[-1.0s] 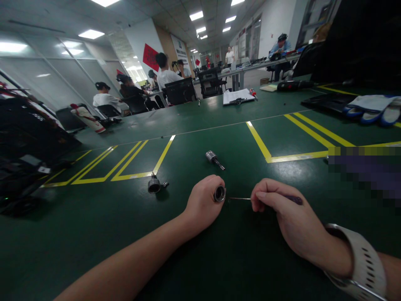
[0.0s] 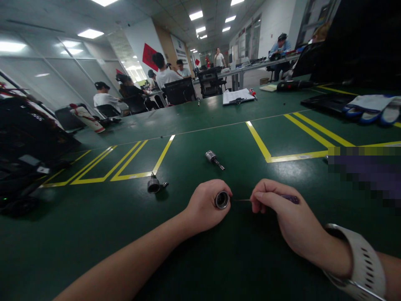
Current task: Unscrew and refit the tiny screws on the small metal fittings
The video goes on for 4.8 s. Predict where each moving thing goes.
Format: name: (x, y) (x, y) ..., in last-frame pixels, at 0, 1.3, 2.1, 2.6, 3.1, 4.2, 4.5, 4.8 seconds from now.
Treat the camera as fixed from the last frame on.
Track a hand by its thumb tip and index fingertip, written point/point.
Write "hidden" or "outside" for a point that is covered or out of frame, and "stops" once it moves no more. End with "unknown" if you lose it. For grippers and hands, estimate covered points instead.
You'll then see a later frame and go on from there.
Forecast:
purple-handled precision screwdriver: (271, 199) (266, 200) (263, 197) (263, 205) (261, 196) stops
left hand: (228, 201)/(231, 199) (230, 195)/(224, 189) (228, 196)/(226, 199) (227, 190)/(223, 197) (228, 193)/(224, 198) (224, 193)/(224, 197) (225, 194)/(224, 200) (227, 195)/(223, 201)
right hand: (256, 194)/(255, 206) (250, 194)/(245, 203) (251, 190)/(250, 201) (247, 199)/(244, 212) (251, 189)/(248, 199) (250, 189)/(247, 200) (251, 190)/(250, 203) (253, 187)/(252, 198)

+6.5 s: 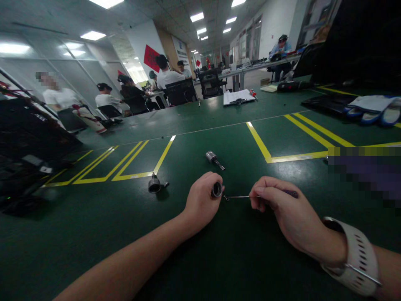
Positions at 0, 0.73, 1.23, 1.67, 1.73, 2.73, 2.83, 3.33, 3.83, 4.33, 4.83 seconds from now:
purple-handled precision screwdriver: (266, 196) (265, 196) (268, 203) (265, 204) (265, 204) (263, 198) (262, 201) (258, 194) (261, 198) (259, 196) (264, 195)
left hand: (219, 188)/(221, 191) (228, 192)/(226, 194) (227, 190)/(226, 182) (231, 191)/(224, 185) (231, 191)/(225, 186) (227, 189)/(222, 195) (225, 189)/(223, 195) (227, 189)/(220, 195) (223, 190)/(223, 196) (225, 190)/(222, 195) (221, 188)/(221, 192)
right hand: (254, 188)/(254, 201) (251, 190)/(251, 204) (255, 201)/(247, 203) (251, 201)/(246, 211) (250, 201)/(246, 212) (248, 191)/(245, 202) (246, 195)/(243, 204) (250, 187)/(248, 197) (248, 191)/(246, 201) (249, 189)/(248, 201) (252, 188)/(252, 200)

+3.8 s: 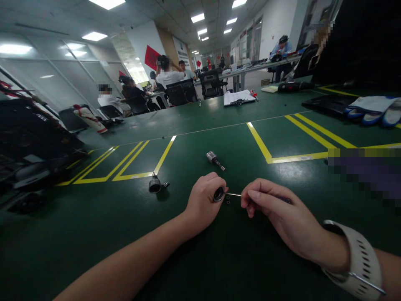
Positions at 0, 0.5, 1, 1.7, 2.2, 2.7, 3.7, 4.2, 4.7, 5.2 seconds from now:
purple-handled precision screwdriver: (262, 198) (260, 196) (264, 196) (264, 187) (264, 189) (272, 193) (276, 199) (283, 198) (287, 198) (277, 197)
small cylindrical metal fitting: (218, 194) (217, 193) (216, 190) (226, 201) (210, 201) (195, 202) (149, 227) (143, 221) stops
small cylindrical metal fitting: (214, 159) (214, 159) (214, 159) (214, 159) (214, 159) (214, 159) (214, 159) (214, 159) (212, 156) (202, 195)
left hand: (224, 190)/(223, 196) (225, 190)/(222, 195) (221, 188)/(221, 192) (236, 202)/(242, 196) (238, 205)/(234, 209) (214, 209)/(213, 213) (161, 222)/(165, 205) (228, 153)/(216, 156) (214, 163)/(211, 148) (219, 200)/(213, 189)
right hand: (248, 191)/(246, 201) (249, 190)/(248, 201) (252, 188)/(252, 200) (253, 181)/(249, 188) (252, 183)/(250, 191) (261, 186)/(257, 195) (263, 190)/(259, 200) (268, 189)/(264, 198) (274, 188)/(269, 197) (264, 188)/(260, 197)

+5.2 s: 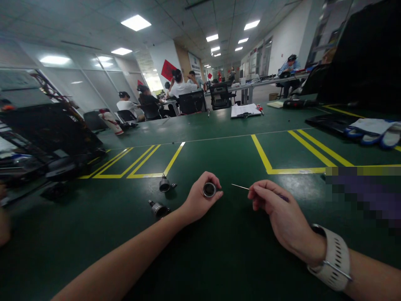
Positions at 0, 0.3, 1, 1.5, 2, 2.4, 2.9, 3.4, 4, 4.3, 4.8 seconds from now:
purple-handled precision screwdriver: (262, 191) (255, 197) (240, 222) (240, 205) (242, 206) (242, 208) (239, 203) (242, 206) (243, 209) (242, 205) (244, 205)
small cylindrical metal fitting: (209, 190) (212, 197) (217, 204) (213, 200) (213, 200) (214, 198) (212, 200) (214, 202) (215, 202) (212, 200) (215, 202)
left hand: (222, 194)/(218, 186) (225, 201)/(220, 199) (220, 202)/(219, 205) (222, 199)/(216, 202) (220, 198)/(217, 202) (216, 198)/(216, 200) (221, 198)/(216, 202) (219, 200)/(217, 203) (216, 200)/(217, 203) (221, 198)/(216, 201) (214, 199)/(217, 203)
right hand: (254, 185)/(251, 192) (248, 195)/(243, 196) (232, 223)/(228, 227) (234, 204)/(228, 209) (233, 206)/(229, 210) (233, 206)/(228, 212) (234, 202)/(229, 207) (234, 204)/(230, 211) (234, 205)/(231, 214) (236, 202)/(231, 209) (235, 202)/(231, 209)

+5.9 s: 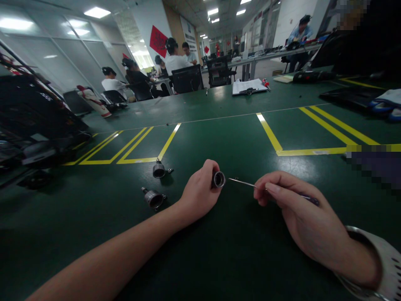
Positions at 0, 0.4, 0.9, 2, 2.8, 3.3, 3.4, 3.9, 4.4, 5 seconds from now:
purple-handled precision screwdriver: (276, 191) (252, 199) (267, 201) (265, 202) (265, 196) (266, 201) (266, 198) (265, 204) (265, 198) (265, 198)
small cylindrical metal fitting: (218, 179) (211, 174) (210, 175) (216, 189) (216, 191) (218, 192) (217, 193) (221, 193) (217, 191) (217, 189)
left hand: (220, 183)/(219, 174) (219, 174)/(215, 171) (221, 176)/(215, 175) (227, 185)/(222, 191) (225, 185)/(221, 192) (221, 188)/(221, 194) stops
right hand: (264, 183)/(257, 190) (242, 203)/(230, 189) (253, 210)/(239, 198) (248, 204)/(242, 215) (251, 195)/(244, 207) (250, 201)/(245, 215) (251, 196)/(246, 210) (246, 202)/(244, 218) (250, 195)/(243, 208) (251, 196)/(245, 209)

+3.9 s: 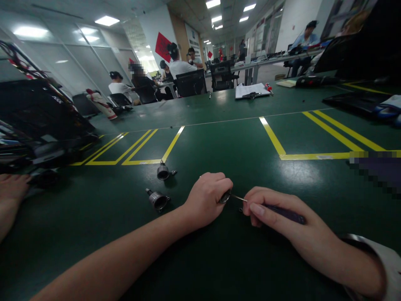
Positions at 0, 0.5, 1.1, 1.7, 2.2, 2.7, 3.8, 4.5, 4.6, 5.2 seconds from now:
purple-handled precision screwdriver: (269, 208) (270, 202) (270, 202) (272, 203) (270, 199) (277, 202) (274, 223) (272, 194) stops
left hand: (227, 192)/(227, 198) (226, 191)/(226, 197) (224, 191)/(225, 196) (226, 192)/(227, 197) (226, 191)/(227, 197) (225, 189)/(226, 193) (236, 196)/(234, 190) (235, 194)/(233, 190) (234, 193)/(233, 190) (235, 194)/(233, 194)
right hand: (251, 205)/(249, 221) (255, 199)/(248, 211) (255, 199)/(250, 212) (255, 201)/(250, 215) (258, 195)/(253, 209) (261, 196)/(261, 215) (257, 222)/(251, 229) (260, 189)/(255, 199) stops

